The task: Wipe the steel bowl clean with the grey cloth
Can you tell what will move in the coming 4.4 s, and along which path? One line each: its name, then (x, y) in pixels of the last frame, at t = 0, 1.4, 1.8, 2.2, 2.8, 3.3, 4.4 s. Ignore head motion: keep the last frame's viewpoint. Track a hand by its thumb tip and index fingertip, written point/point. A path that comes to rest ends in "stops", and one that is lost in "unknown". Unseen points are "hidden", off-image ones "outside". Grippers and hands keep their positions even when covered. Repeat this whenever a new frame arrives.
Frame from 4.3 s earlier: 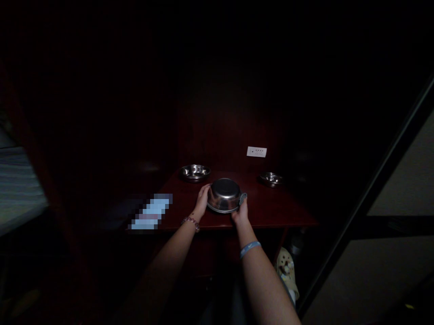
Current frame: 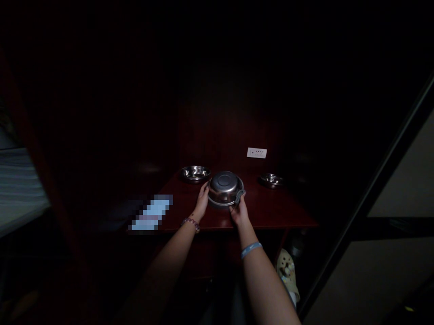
steel bowl: (225, 189) (227, 191) (226, 191) (224, 193) (224, 198) stops

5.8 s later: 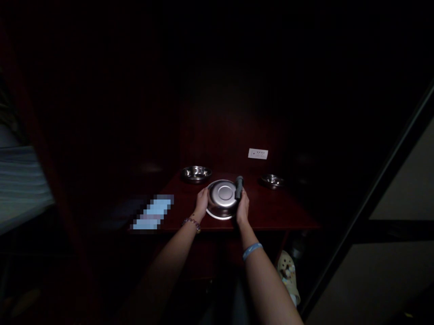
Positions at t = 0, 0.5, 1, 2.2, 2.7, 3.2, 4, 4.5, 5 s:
grey cloth: (239, 187) (228, 188) (214, 191) (232, 187) (217, 189) (215, 189) (230, 188) (214, 190) (209, 191)
right hand: (244, 191)/(240, 187) (226, 197)/(228, 185) (214, 203)/(213, 188) (231, 194)/(236, 184) (218, 198)/(220, 185) (216, 198)/(217, 186) (229, 195)/(233, 186) (215, 200)/(217, 187) (211, 202)/(212, 189)

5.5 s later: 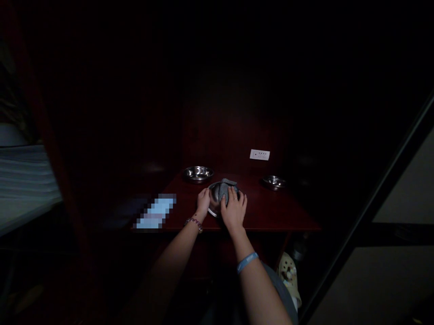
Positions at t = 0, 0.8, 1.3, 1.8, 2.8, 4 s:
grey cloth: (227, 190) (235, 191) (214, 193) (213, 194) (236, 192) (214, 194)
right hand: (225, 197)/(229, 187) (228, 199)/(238, 190) (212, 205)/(215, 190) (212, 204)/(215, 191) (230, 199)/(238, 192) (213, 206)/(216, 192)

